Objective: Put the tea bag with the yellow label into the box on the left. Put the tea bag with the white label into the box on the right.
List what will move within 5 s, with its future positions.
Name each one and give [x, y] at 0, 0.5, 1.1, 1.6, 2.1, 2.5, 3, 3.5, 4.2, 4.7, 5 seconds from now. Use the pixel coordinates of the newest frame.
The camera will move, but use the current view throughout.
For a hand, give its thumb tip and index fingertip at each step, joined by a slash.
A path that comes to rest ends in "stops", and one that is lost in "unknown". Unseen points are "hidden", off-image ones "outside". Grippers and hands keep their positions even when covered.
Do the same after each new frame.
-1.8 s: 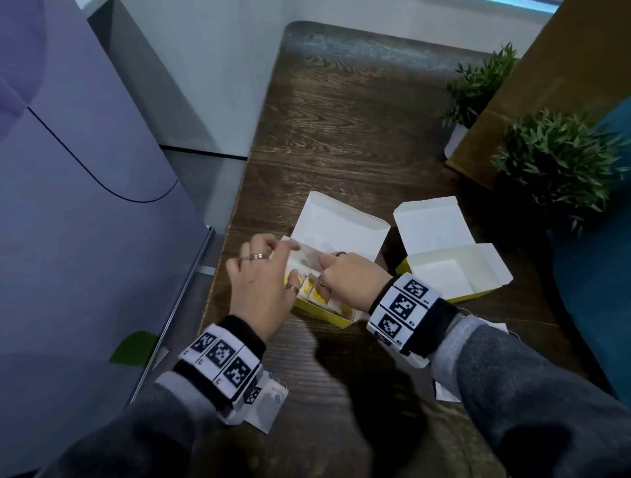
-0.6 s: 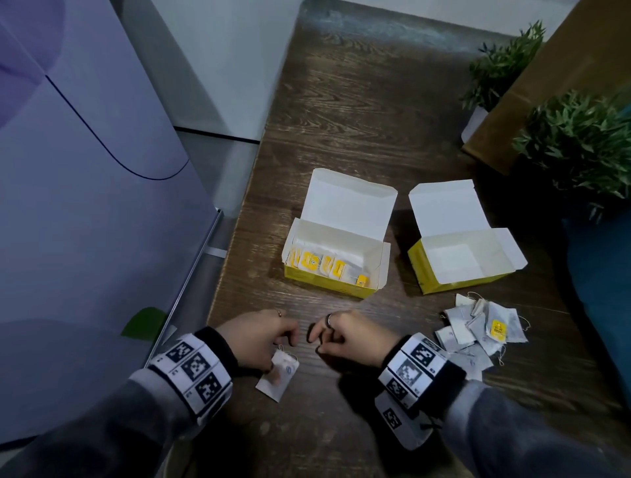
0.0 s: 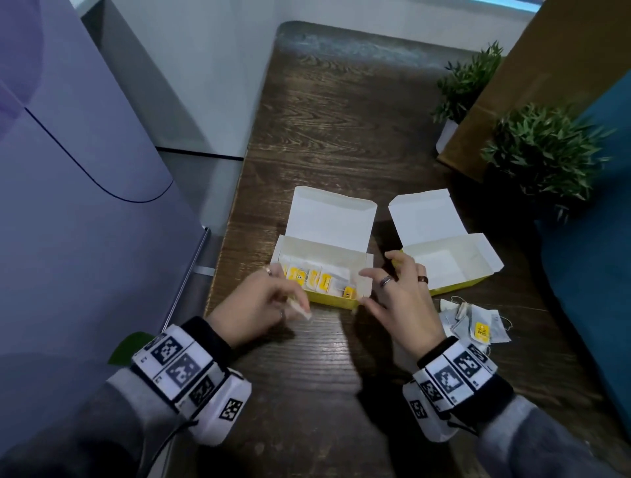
yellow Green Tea box: [450, 264] [450, 264] [450, 264] [450, 264] [450, 264] [450, 264] [450, 264] [450, 264] [450, 264] [446, 278] [457, 286]
tea bag with yellow label: [299, 309] [343, 285] [347, 291] [342, 293] [337, 294] stops
tea bag with white label: [486, 326] [486, 326] [486, 326] [482, 326] [479, 326] [507, 317] [546, 290] [512, 308] [473, 268] [434, 288] [445, 309]
tea bag with white label: hidden hidden hidden hidden hidden [448, 325] [473, 316] [481, 317] [443, 289] [414, 307] [421, 326]
left hand: [305, 316]/[311, 308] [351, 283]/[352, 279] [346, 283]/[356, 281] [371, 263]/[373, 245] [465, 320]/[463, 302] [446, 319]/[450, 309] [465, 301]/[476, 294] [500, 289]/[501, 297] [452, 255]/[457, 264] [418, 271]/[423, 268] [433, 293]/[448, 279]
right hand: [363, 300]/[364, 278] [367, 303]/[365, 298] [367, 307]/[366, 306] [440, 279]/[433, 268] [476, 333]/[470, 307] [493, 322]/[509, 321] [540, 298]/[557, 299] [515, 312]/[513, 303] [473, 229]/[478, 215] [466, 252]/[476, 246] [475, 263]/[484, 260]

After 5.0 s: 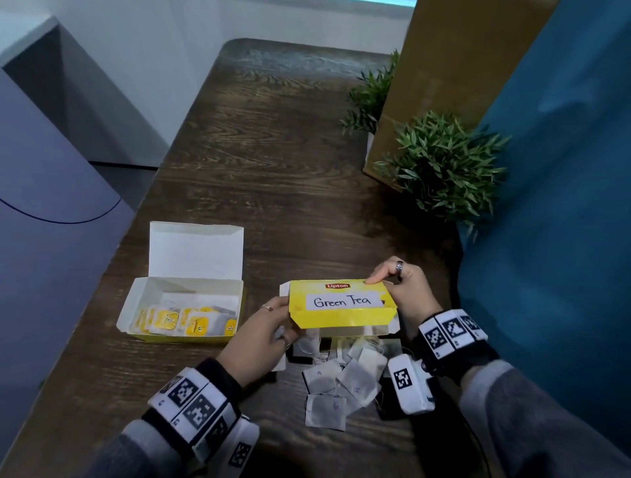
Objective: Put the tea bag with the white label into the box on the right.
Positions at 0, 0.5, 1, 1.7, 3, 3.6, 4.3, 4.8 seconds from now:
yellow Green Tea box: [341, 313] [335, 311] [331, 307] [331, 307] [337, 298] [332, 300] [333, 300] [332, 305]
tea bag with white label: [307, 342] [311, 331] [318, 296] hidden hidden hidden [296, 314] [296, 314]
tea bag with white label: [280, 362] [279, 353] [275, 331] [267, 310] [274, 315] [291, 280] [304, 311] [311, 315]
left hand: [301, 324]/[320, 307] [302, 314]/[304, 319] [300, 287]/[310, 290] [266, 314]/[280, 286] [261, 314]/[281, 288] [289, 280]/[283, 255] [294, 303]/[286, 269] [290, 296]/[281, 263]
right hand: [368, 286]/[369, 284] [367, 262]/[369, 275] [310, 303]/[310, 297] [305, 304]/[298, 301] [305, 312]/[303, 314] [303, 293]/[313, 289] [302, 311]/[306, 310] [323, 292]/[319, 290]

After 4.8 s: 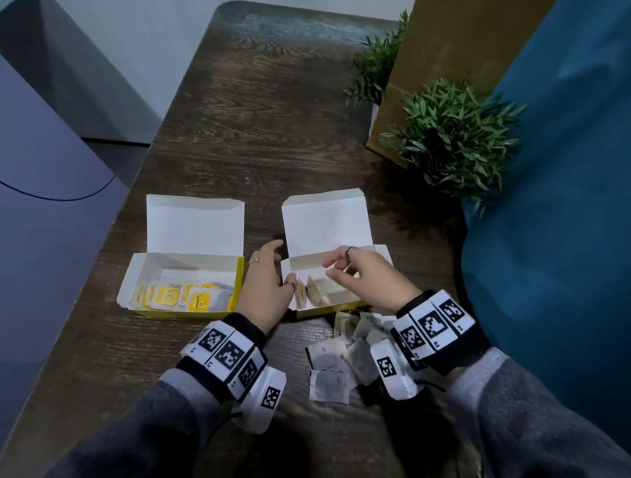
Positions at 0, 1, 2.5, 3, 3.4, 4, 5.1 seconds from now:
tea bag with white label: [361, 361] [375, 357] [353, 297] [330, 268] [328, 276] [325, 287] hidden
tea bag with white label: [325, 354] [324, 350] [309, 315] [284, 299] [284, 303] [277, 301] [321, 272]
left hand: [292, 272]/[283, 239] [318, 347]/[317, 347] [326, 304]/[332, 301] [287, 290]/[296, 278] [287, 295]/[297, 283] [282, 294]/[292, 280] [311, 278]/[302, 250]
right hand: [327, 268]/[322, 266] [366, 369]/[376, 355] [346, 296]/[345, 296] [344, 275]/[338, 282] [319, 294]/[325, 295] [331, 288]/[327, 272] [329, 272]/[336, 274]

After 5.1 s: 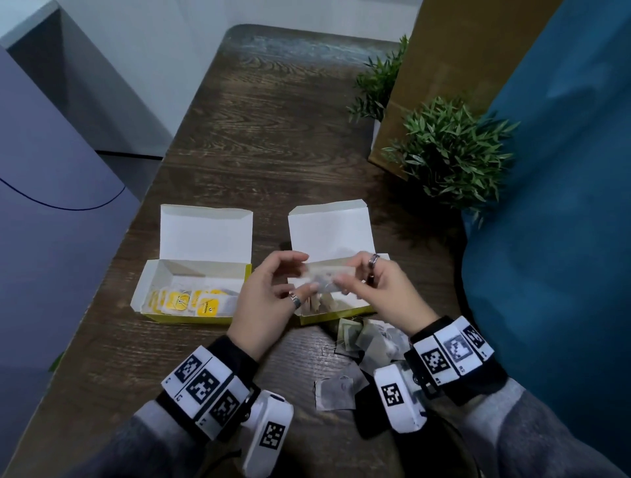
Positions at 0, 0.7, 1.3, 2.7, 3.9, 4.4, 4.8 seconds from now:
tea bag with white label: [326, 278] [337, 299] stops
tea bag with white label: [376, 356] [377, 359] [379, 362] [343, 296] hidden [340, 301] [340, 301]
tea bag with white label: [334, 394] [334, 394] [340, 393] [302, 315] [335, 285] [365, 278] [359, 290]
left hand: [316, 283]/[308, 257] [299, 301]/[302, 263] [347, 393]/[352, 358] [300, 307]/[298, 301] [331, 288]/[327, 271] [314, 289]/[314, 264] [305, 304]/[310, 277]
right hand: [334, 278]/[341, 280] [329, 276]/[341, 300] [376, 339]/[390, 343] [349, 291]/[353, 290] [342, 282]/[338, 265] [364, 278]/[379, 279] [366, 282]/[358, 284]

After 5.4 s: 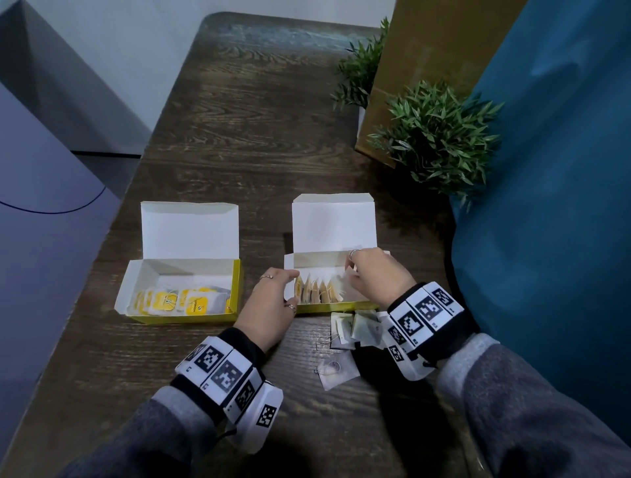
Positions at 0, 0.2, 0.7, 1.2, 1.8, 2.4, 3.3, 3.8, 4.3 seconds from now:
tea bag with white label: [346, 281] [339, 293] [343, 292] [343, 292] [343, 292] hidden hidden hidden hidden
tea bag with white label: [338, 370] [338, 370] [338, 370] [339, 368] [337, 372] [337, 327] [357, 291] hidden hidden
tea bag with white label: [368, 329] [368, 329] [368, 329] [372, 334] [375, 341] [368, 272] hidden hidden hidden
left hand: [294, 294]/[299, 264] [295, 293]/[298, 264] [299, 287]/[297, 268] [342, 385]/[333, 349] [317, 374]/[325, 371] [328, 319]/[327, 313] [350, 275]/[355, 275] [344, 308]/[346, 288] [347, 304]/[352, 279]
right hand: [353, 268]/[348, 272] [334, 279]/[340, 294] [365, 271]/[352, 264] [363, 346]/[372, 331] [369, 345]/[377, 343] [373, 264]/[367, 261] [346, 297]/[354, 298] [357, 276]/[360, 270] [367, 276]/[366, 291]

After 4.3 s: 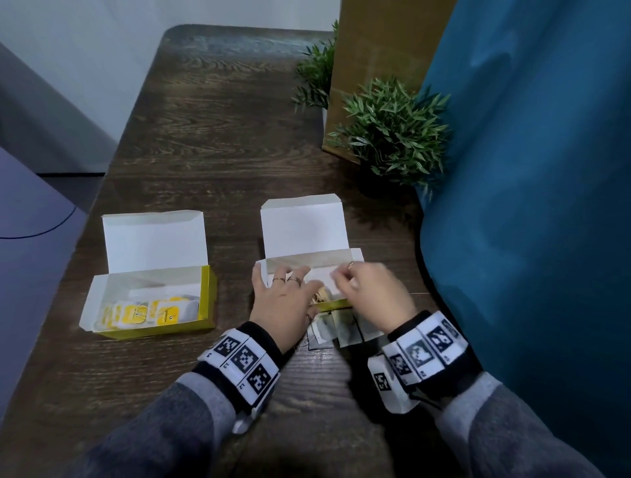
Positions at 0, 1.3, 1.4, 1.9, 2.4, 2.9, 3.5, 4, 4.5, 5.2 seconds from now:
tea bag with white label: [369, 328] [349, 269] [335, 277] hidden hidden hidden hidden hidden hidden hidden
tea bag with white label: [324, 329] [326, 329] [324, 333] [252, 272] [266, 271] [267, 271] [280, 273] [332, 273] [332, 275] [331, 297]
left hand: [319, 300]/[323, 275] [327, 335]/[324, 310] [327, 336]/[327, 314] [256, 276]/[246, 260] [268, 285]/[260, 264] [269, 284]/[262, 265] [273, 288]/[259, 258] [311, 281]/[310, 266] [326, 267]/[322, 260] [295, 302]/[293, 275]
right hand: [334, 270]/[335, 285] [350, 271]/[348, 264] [339, 269]/[335, 263] [329, 280]/[330, 286] [323, 294]/[310, 283] [334, 293]/[322, 281] [308, 274]/[302, 257] [321, 279]/[334, 275] [333, 271]/[336, 279] [326, 287]/[339, 291]

